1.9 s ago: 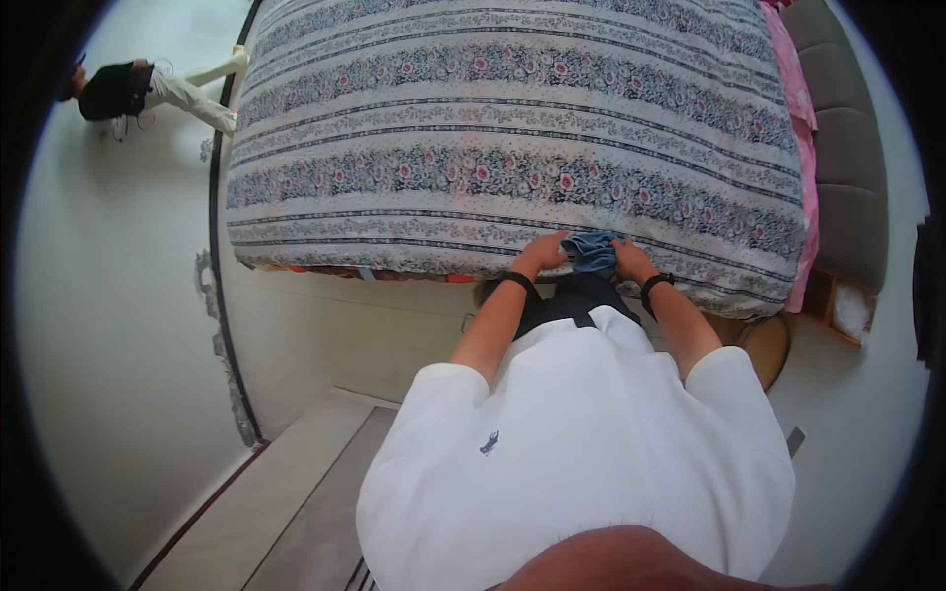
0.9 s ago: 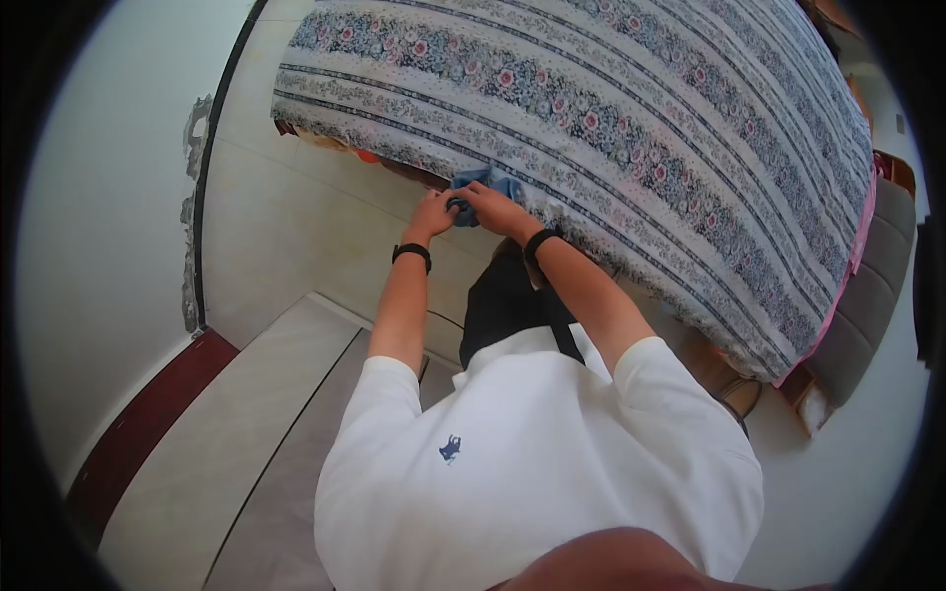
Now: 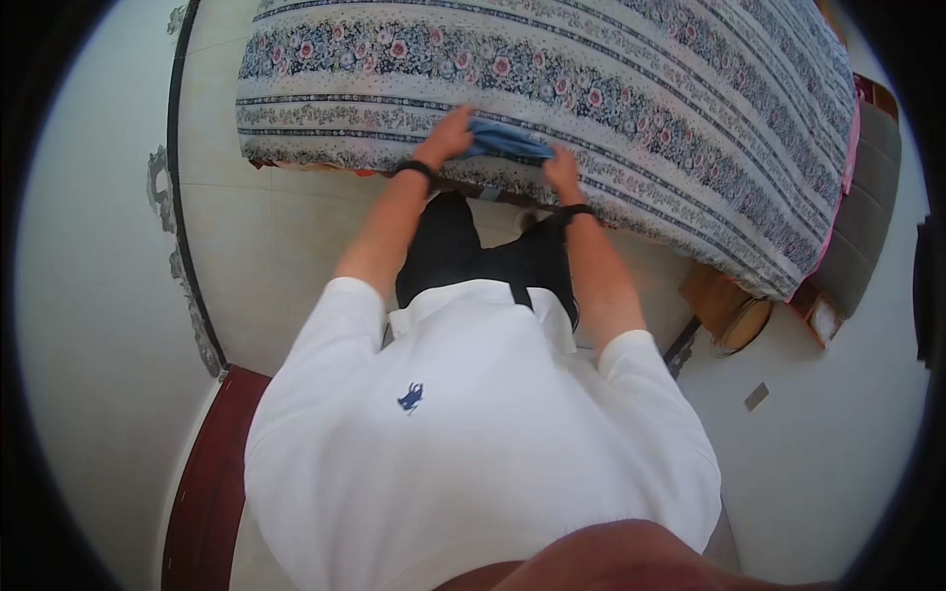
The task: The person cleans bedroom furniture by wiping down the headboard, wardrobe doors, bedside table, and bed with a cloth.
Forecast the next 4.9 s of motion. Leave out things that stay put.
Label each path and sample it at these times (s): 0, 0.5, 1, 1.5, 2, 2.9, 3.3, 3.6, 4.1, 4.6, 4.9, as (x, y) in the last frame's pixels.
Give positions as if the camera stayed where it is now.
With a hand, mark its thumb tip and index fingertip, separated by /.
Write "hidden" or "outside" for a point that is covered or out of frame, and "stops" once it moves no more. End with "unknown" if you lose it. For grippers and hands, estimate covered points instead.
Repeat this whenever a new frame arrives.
blue cleaning cloth: (507, 140) (427, 176) (526, 132) (539, 154) (520, 158) (503, 140) (478, 170) (468, 109) (422, 125) (358, 154) (253, 110)
left hand: (488, 126)/(495, 106) (408, 178)/(411, 179) (501, 134)/(498, 123) (514, 159)/(512, 157) (480, 155)/(495, 143) (456, 145)/(449, 132) (447, 174)/(436, 173) (445, 119)/(428, 113) (396, 160)/(401, 135) (325, 190)/(323, 163) (234, 159)/(223, 137)
right hand: (565, 156)/(565, 142) (444, 154)/(434, 154) (569, 121)/(556, 120) (544, 141)/(577, 138) (530, 169)/(557, 158) (522, 164)/(534, 149) (509, 186)/(514, 174) (507, 104)/(522, 93) (431, 125)/(445, 85) (380, 117)/(389, 96) (290, 85)/(288, 73)

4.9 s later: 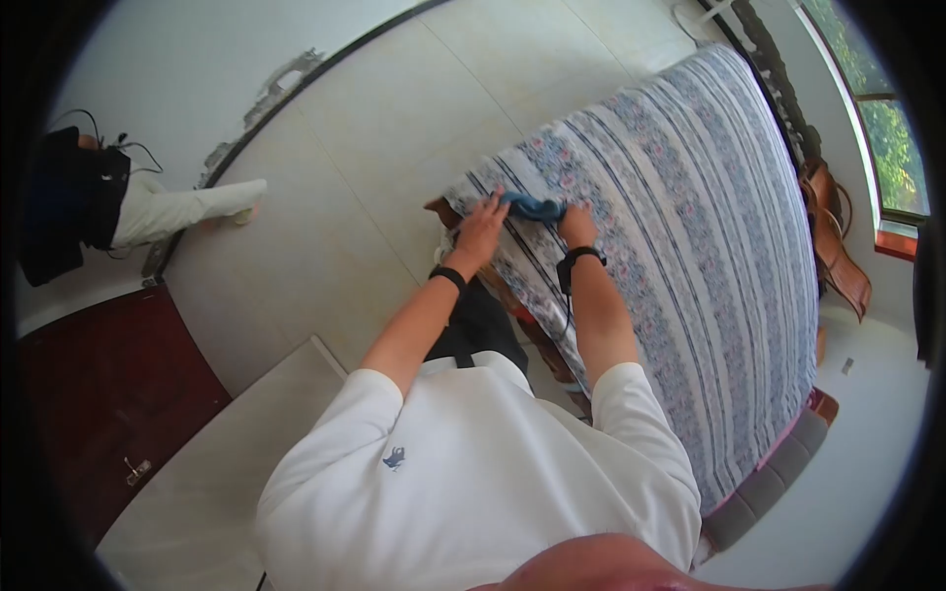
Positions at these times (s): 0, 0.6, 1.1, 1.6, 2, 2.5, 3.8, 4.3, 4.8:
blue cleaning cloth: (532, 207) (478, 149) (501, 46) outside (698, 7) (751, 37) (781, 10) (772, 40) (759, 103)
floral striped bed sheet: (680, 244) (680, 244) (680, 244) (680, 244) (680, 244) (680, 244) (804, 132) (779, 163) (765, 161)
left hand: (489, 225)/(506, 200) (462, 145)/(469, 107) (480, 59)/(494, 56) outside outside (741, 27)/(743, 32) (788, 17)/(786, 20) (773, 54)/(766, 53) (760, 112)/(756, 114)
right hand: (562, 221)/(564, 209) (486, 185)/(490, 179) (510, 34)/(524, 36) outside (713, 17)/(715, 28) (767, 45)/(774, 53) (756, 48)/(751, 49) (753, 60)/(748, 63) (748, 64)/(748, 66)

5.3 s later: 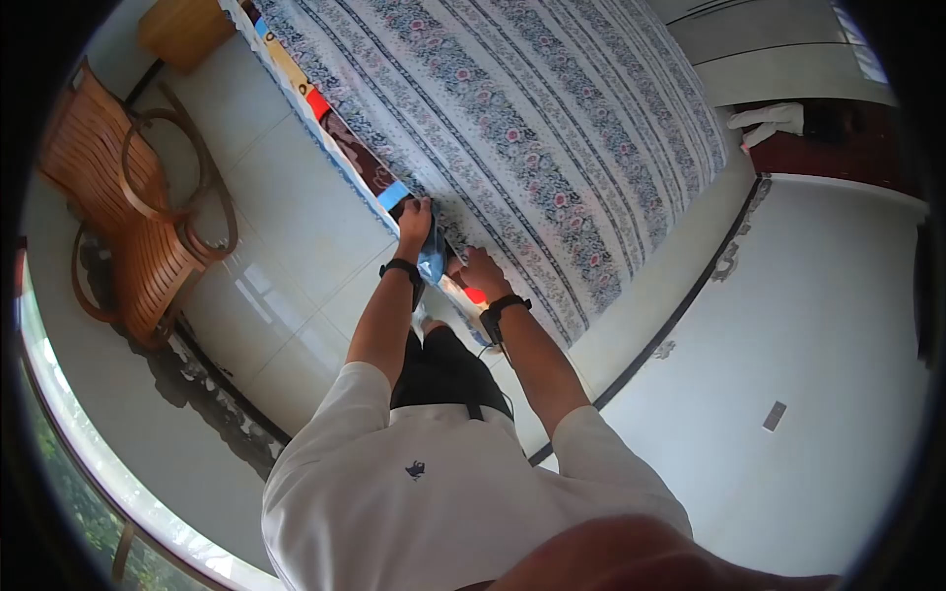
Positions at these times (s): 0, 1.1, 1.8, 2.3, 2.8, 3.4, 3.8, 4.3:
blue cleaning cloth: (432, 257) (331, 129) (281, 72) (254, 44) (244, 25) outside outside outside
floral striped bed sheet: (517, 133) (461, 76) (421, 28) outside outside outside outside outside
left hand: (426, 194)/(419, 200) (333, 95)/(324, 103) (286, 41)/(283, 55) (274, 19)/(268, 30) outside/(247, 13) outside outside outside
right hand: (463, 263)/(470, 249) (345, 132)/(354, 116) (307, 79)/(320, 74) (294, 70)/(300, 69) (260, 19)/(266, 15) outside outside outside

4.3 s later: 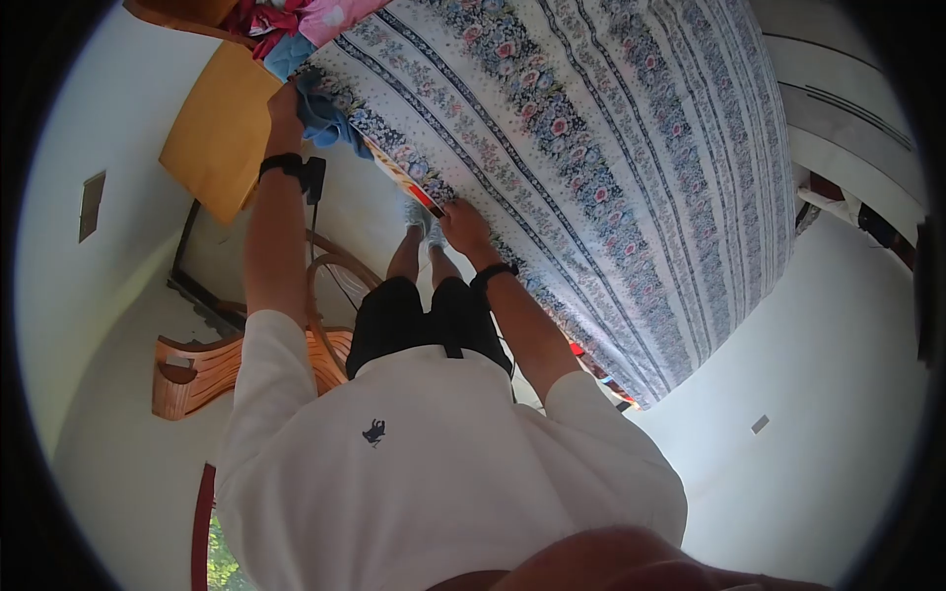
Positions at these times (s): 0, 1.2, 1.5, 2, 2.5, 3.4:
blue cleaning cloth: (325, 120) (366, 59) (352, 58) (344, 59) (324, 74) (353, 131)
floral striped bed sheet: (584, 163) (639, 101) (639, 108) (624, 138) (595, 160) (597, 204)
left hand: (294, 70)/(302, 75) (410, 2)/outside (408, 3)/(393, 2) outside/(366, 0) (353, 45)/(338, 42) (350, 89)/(353, 96)
right hand: (446, 214)/(448, 209) (411, 123)/(429, 103) (425, 123)/(438, 105) (470, 224)/(482, 225) (470, 242)/(490, 228) (505, 256)/(503, 257)

